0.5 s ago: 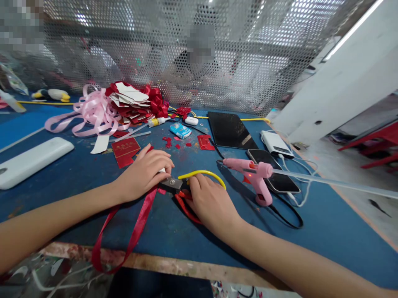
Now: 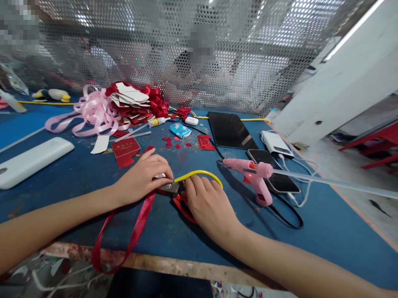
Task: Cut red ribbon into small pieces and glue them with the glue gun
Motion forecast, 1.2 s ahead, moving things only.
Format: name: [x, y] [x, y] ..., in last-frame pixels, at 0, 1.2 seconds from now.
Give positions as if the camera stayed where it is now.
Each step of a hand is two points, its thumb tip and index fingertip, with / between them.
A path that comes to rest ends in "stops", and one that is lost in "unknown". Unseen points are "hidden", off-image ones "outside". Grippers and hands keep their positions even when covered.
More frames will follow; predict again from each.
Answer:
scissors with red and yellow handles: [173, 188] [182, 188]
long red ribbon: [141, 219] [138, 227]
round white card: [160, 175] [159, 167]
left hand: [171, 177]/[171, 181] [176, 189]/[181, 193]

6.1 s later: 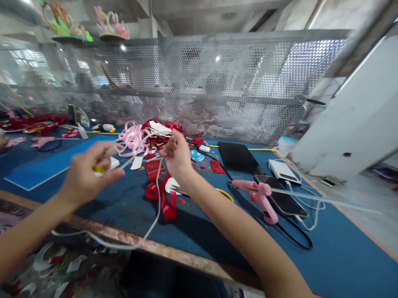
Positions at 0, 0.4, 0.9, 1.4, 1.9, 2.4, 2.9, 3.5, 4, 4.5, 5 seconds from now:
scissors with red and yellow handles: [185, 193] [185, 193] [185, 193] [185, 193] [199, 196] [210, 201] [212, 201] [215, 198] [216, 201] [213, 204] [211, 205]
long red ribbon: [159, 195] [159, 195] [159, 195] [159, 195] [159, 195] [170, 177] [171, 177] [166, 172] [165, 174] stops
round white card: [172, 185] [172, 185] [172, 185] [172, 185] [172, 185] [172, 185] [172, 185] [182, 187] [182, 185] [177, 179] [177, 179]
white cable with yellow tag: [140, 242] [141, 213] [83, 169] [84, 158] [78, 165] [89, 165] stops
left hand: [123, 165]/[120, 148] [135, 227]/[140, 197] [89, 171]/[91, 174] [128, 156]/[123, 153] [124, 156]/[115, 155] [163, 190]/[163, 188] [165, 181]/[165, 185] [183, 173]/[184, 181] [181, 178]/[182, 184] [186, 184]/[186, 189] [185, 185]/[186, 191]
right hand: [169, 131]/[171, 142] [157, 121]/[154, 124] [165, 140]/[165, 141] [184, 188]/[183, 189] [217, 206]/[211, 198] [217, 208]/[219, 207] [207, 211]/[215, 203] [206, 202]/[222, 206] [207, 206]/[224, 212] [204, 210]/[224, 216] [203, 210]/[222, 218]

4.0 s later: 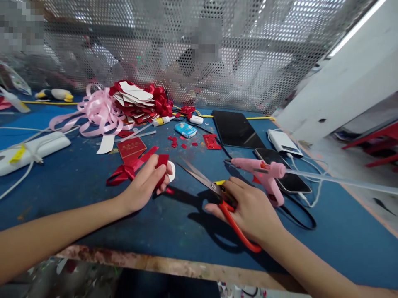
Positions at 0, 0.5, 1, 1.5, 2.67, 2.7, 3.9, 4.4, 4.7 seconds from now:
scissors with red and yellow handles: [216, 190] [211, 193] [209, 195] [207, 195] [216, 189] [216, 189] [209, 193] [223, 188] [211, 185]
round white card: [170, 171] [162, 164] [161, 165] [161, 165] [168, 175] [168, 175] [164, 166] [168, 174] [161, 174]
left hand: [167, 164]/[169, 172] [174, 172]/[175, 178] [173, 173]/[175, 181] [173, 175]/[171, 184] [170, 168]/[172, 164] [170, 167]/[172, 165] [170, 168]/[172, 170] [170, 169]/[173, 166] [195, 196]/[198, 190]
right hand: [205, 201]/[226, 202] [202, 207]/[226, 208] [199, 207]/[223, 209] [200, 207]/[223, 211] [203, 205]/[221, 198] [203, 205]/[221, 198] [200, 203]/[223, 207] [209, 196]/[230, 207] [220, 190]/[205, 216]

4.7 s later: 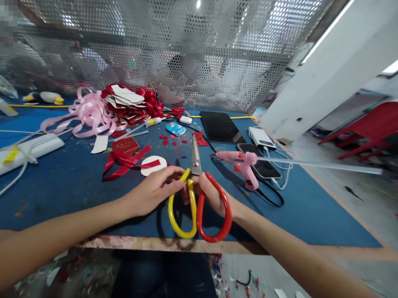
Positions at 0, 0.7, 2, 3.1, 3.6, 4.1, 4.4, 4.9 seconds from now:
scissors with red and yellow handles: [196, 171] [167, 152] [189, 205] [206, 205] [197, 209] [199, 213] [186, 214] [193, 224]
left hand: [182, 180]/[186, 176] [160, 162]/[156, 171] [165, 216]/[161, 212] [177, 214]/[164, 195] [180, 206]/[181, 217] [170, 215]/[169, 233] [163, 221]/[158, 240] [174, 237]/[148, 215]
right hand: [200, 171]/[191, 196] [166, 164]/[188, 172] [194, 191]/[187, 203] [214, 195]/[195, 205] [202, 193]/[191, 209] [210, 195]/[190, 209] [192, 196]/[179, 213] [208, 205]/[190, 219]

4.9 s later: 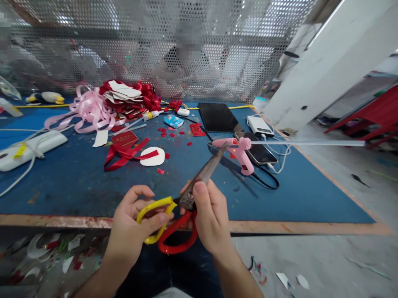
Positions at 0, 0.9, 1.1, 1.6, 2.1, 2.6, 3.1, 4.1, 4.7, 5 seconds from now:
scissors with red and yellow handles: [187, 199] [193, 193] [191, 194] [189, 192] [188, 187] [191, 188] stops
left hand: [170, 212]/[147, 196] [168, 213]/[164, 200] [165, 220]/[163, 217] [167, 211]/[165, 212] [167, 186]/[172, 185] [171, 184]/[170, 186] [170, 184]/[169, 188] [168, 186]/[171, 190] [162, 194]/[166, 195] [185, 264]/[193, 276]
right hand: [198, 180]/[184, 195] [205, 171]/[189, 193] [204, 171]/[188, 192] [200, 176]/[185, 194] [198, 173]/[188, 189] [202, 175]/[193, 192] [202, 174]/[192, 190] stops

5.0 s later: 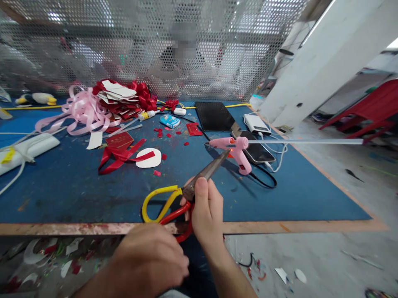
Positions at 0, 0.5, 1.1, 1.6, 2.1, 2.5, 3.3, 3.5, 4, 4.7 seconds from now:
scissors with red and yellow handles: [188, 192] [187, 196] [190, 201] [200, 197] [198, 203] [194, 200] [155, 170] [163, 183] [162, 187] [161, 187]
left hand: [180, 273]/[189, 286] [158, 201]/[165, 188] [158, 208]/[162, 222] [158, 228]/[160, 222] [162, 227]/[160, 226] [166, 224]/[163, 222] [149, 188]/[156, 190] [158, 196]/[160, 210] [156, 202]/[161, 215] [141, 204]/[146, 193]
right hand: [201, 175]/[188, 192] [197, 178]/[186, 196] [201, 182]/[190, 206] [216, 174]/[197, 195] [214, 183]/[195, 199] [207, 180]/[189, 198] [175, 194]/[175, 214] [179, 184]/[179, 208] [188, 195]/[183, 220] [164, 216]/[161, 214]

